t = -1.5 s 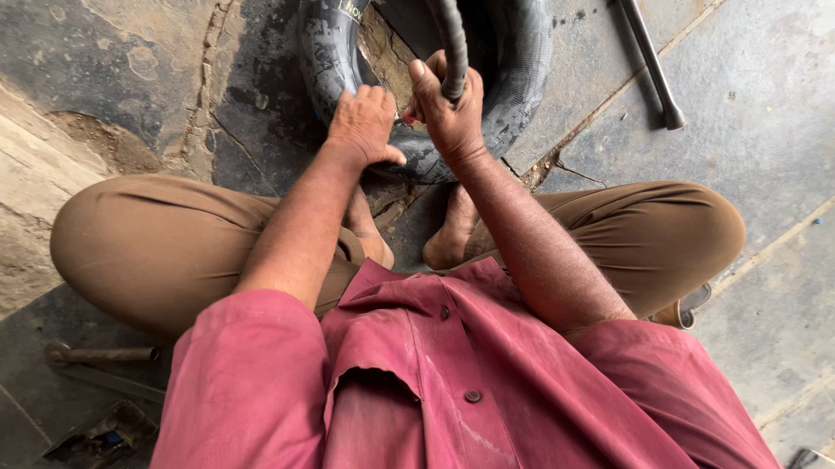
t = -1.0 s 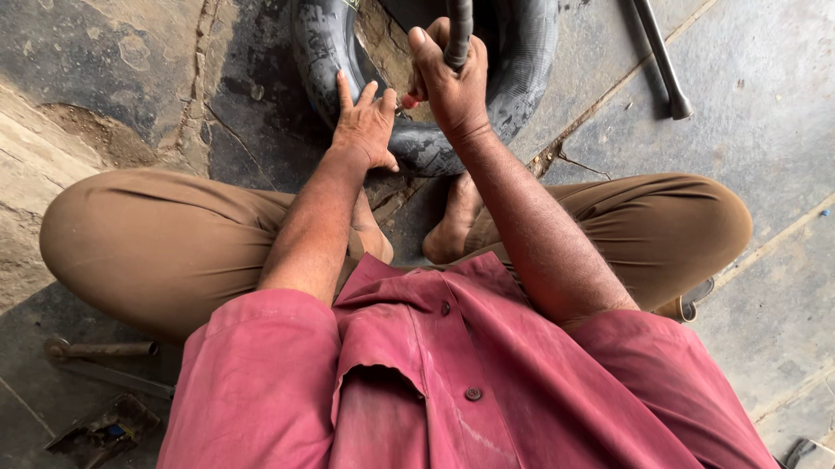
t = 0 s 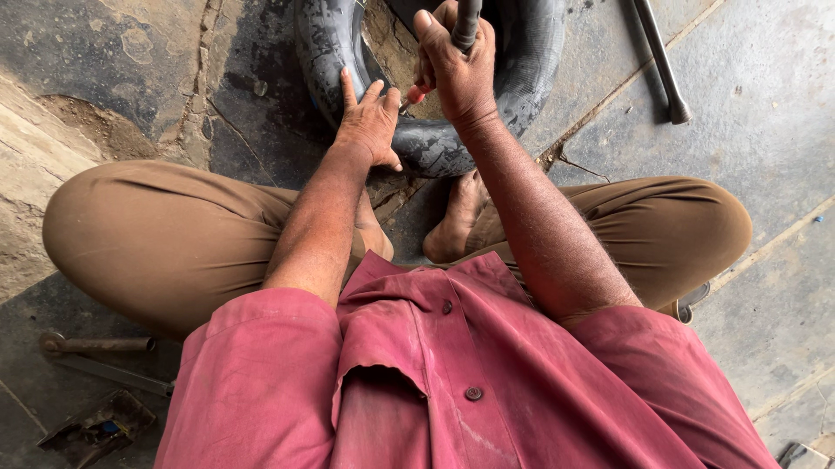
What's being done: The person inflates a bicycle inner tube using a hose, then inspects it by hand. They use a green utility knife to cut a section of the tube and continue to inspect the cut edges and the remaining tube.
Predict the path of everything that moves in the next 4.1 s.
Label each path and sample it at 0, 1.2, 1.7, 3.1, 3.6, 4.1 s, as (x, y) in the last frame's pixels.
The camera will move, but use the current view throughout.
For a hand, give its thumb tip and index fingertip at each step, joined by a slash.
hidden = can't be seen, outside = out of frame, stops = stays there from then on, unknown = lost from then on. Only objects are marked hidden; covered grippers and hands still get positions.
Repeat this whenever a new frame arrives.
black rubber inner tube: (428, 52) (425, 52) (427, 49) (425, 41) (427, 37) (426, 27)
gray air hose with red nozzle: (466, 26) (478, 20) (480, 17) (483, 6) outside outside
left hand: (399, 173)/(391, 88) (397, 175)/(391, 84) (397, 174)/(393, 82) (396, 173)/(393, 74) (396, 170)/(395, 70) (391, 165)/(392, 66)
right hand: (421, 17)/(437, 51) (434, 5)/(441, 42) (435, 0)/(442, 35) outside/(441, 28) outside/(446, 21) outside/(448, 18)

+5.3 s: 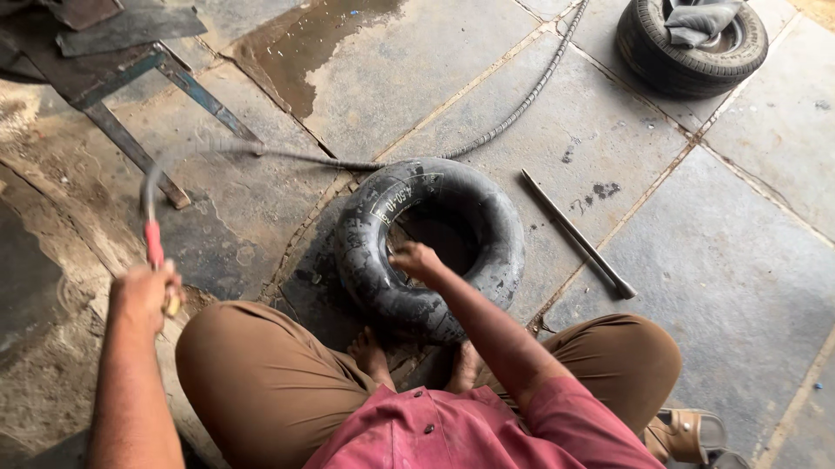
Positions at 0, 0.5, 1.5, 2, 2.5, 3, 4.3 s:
black rubber inner tube: (429, 248) (433, 242) (467, 194) (477, 190) (474, 178) (469, 200) (465, 206)
gray air hose with red nozzle: (313, 159) (345, 127) stops
left hand: (174, 261)/(173, 269) (188, 296)/(186, 303) (494, 217)/(431, 146) (497, 252)/(446, 163) (480, 204)/(448, 157) (433, 169)/(430, 168) (397, 147)/(383, 121)
right hand: (389, 259)/(395, 249) (385, 269)/(404, 278) (498, 203)/(476, 199) (533, 172)/(486, 168) (527, 182)/(478, 181) stops

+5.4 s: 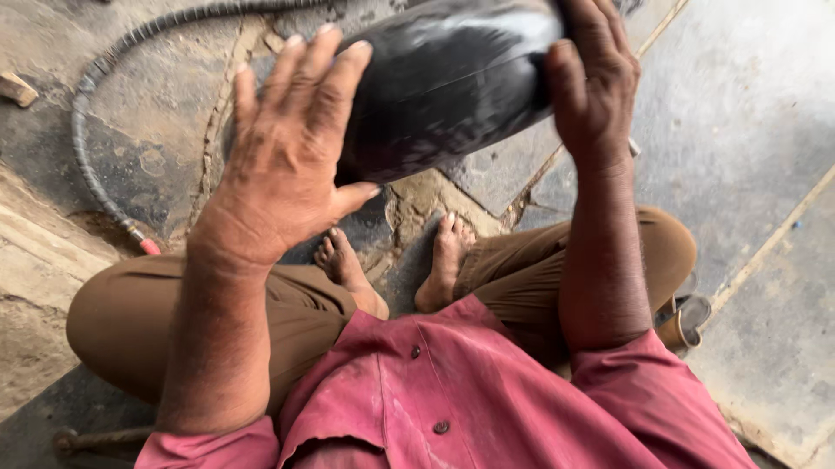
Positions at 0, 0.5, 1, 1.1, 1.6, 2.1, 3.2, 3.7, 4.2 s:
black rubber inner tube: (444, 89) (391, 100) (411, 93) (413, 91) (399, 97) (403, 93) (404, 87) (401, 87) (385, 78)
left hand: (376, 200)/(356, 47) (393, 199)/(348, 43) (357, 193)/(288, 42) (357, 196)/(294, 42) (407, 196)/(344, 41) (408, 184)/(338, 50) (375, 175)/(290, 43) (354, 175)/(277, 31) (340, 167)/(240, 20)
right hand: (560, 47)/outside (422, 168)/(442, 83) (472, 141)/(547, 33) (479, 139)/(540, 35) (437, 165)/(476, 77) (503, 82)/(533, 13) (480, 122)/(556, 19) (549, 64)/(549, 15) (460, 129)/(531, 25)

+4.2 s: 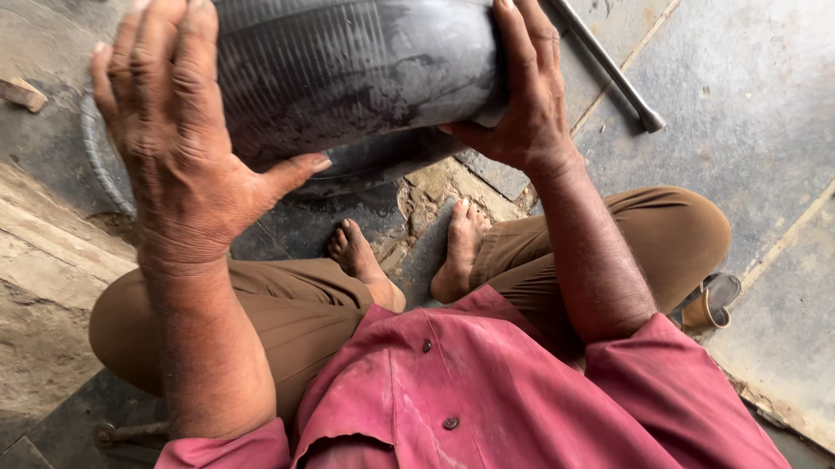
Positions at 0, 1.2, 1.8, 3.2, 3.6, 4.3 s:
black rubber inner tube: (359, 78) (358, 87) (376, 91) (404, 95) (409, 98) (424, 82)
left hand: (320, 172)/(199, 31) (306, 182)/(197, 41) (355, 187)/(282, 55) (397, 181)/(332, 48) (398, 159)/(372, 47) (359, 150)/(272, 34)
right hand: (446, 124)/(508, 13) (471, 136)/(530, 26) (453, 144)/(498, 51) (465, 156)/(504, 29) (464, 149)/(509, 23) (503, 132)/(562, 6)

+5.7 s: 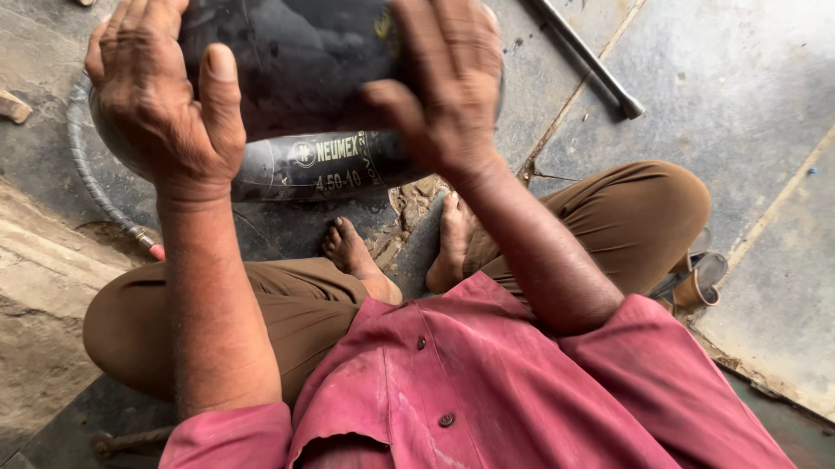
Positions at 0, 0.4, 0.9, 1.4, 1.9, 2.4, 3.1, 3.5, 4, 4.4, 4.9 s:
black rubber inner tube: (307, 85) (311, 78) (391, 74) (418, 78) (474, 56) (478, 64) (343, 83) (297, 107) (279, 117) (353, 67) (492, 13)
left hand: (213, 61)/outside (189, 39)/outside (360, 153)/(272, 12) (453, 139)/outside (467, 171)/(400, 30) (503, 93)/outside (303, 90)/outside (241, 110)/(148, 13) (197, 118)/(124, 26) (319, 130)/(202, 17) (452, 150)/(425, 5)
right hand: (373, 88)/outside (489, 49)/(472, 24) outside unknown

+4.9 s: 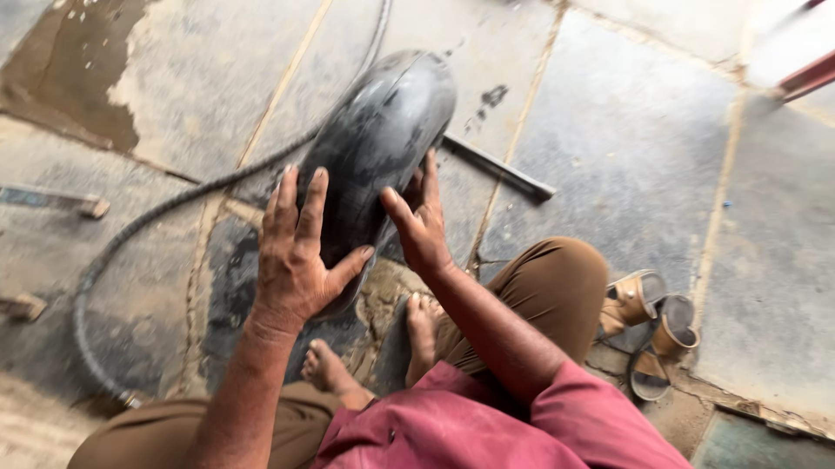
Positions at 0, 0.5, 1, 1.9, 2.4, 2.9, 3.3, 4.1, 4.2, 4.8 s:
black rubber inner tube: (372, 163) (379, 166) (402, 149) (438, 171) (433, 166) (407, 200) (392, 204) (426, 188) (428, 190) (418, 193)
left hand: (372, 253)/(318, 172) (379, 278)/(322, 195) (401, 263)/(341, 183) (432, 273)/(368, 192) (441, 281)/(368, 195) (425, 260)/(343, 181) (363, 185)/(331, 137) (429, 282)/(361, 223) (431, 283)/(365, 224) (414, 282)/(351, 226)
right hand: (384, 198)/(419, 147) (393, 152)/(390, 121) (418, 195)/(416, 162) (498, 164)/(451, 154) (409, 228)/(399, 204) (435, 131)/(441, 105) (413, 198)/(415, 124) (502, 128)/(465, 117) (511, 126)/(470, 113) (495, 134)/(448, 124)

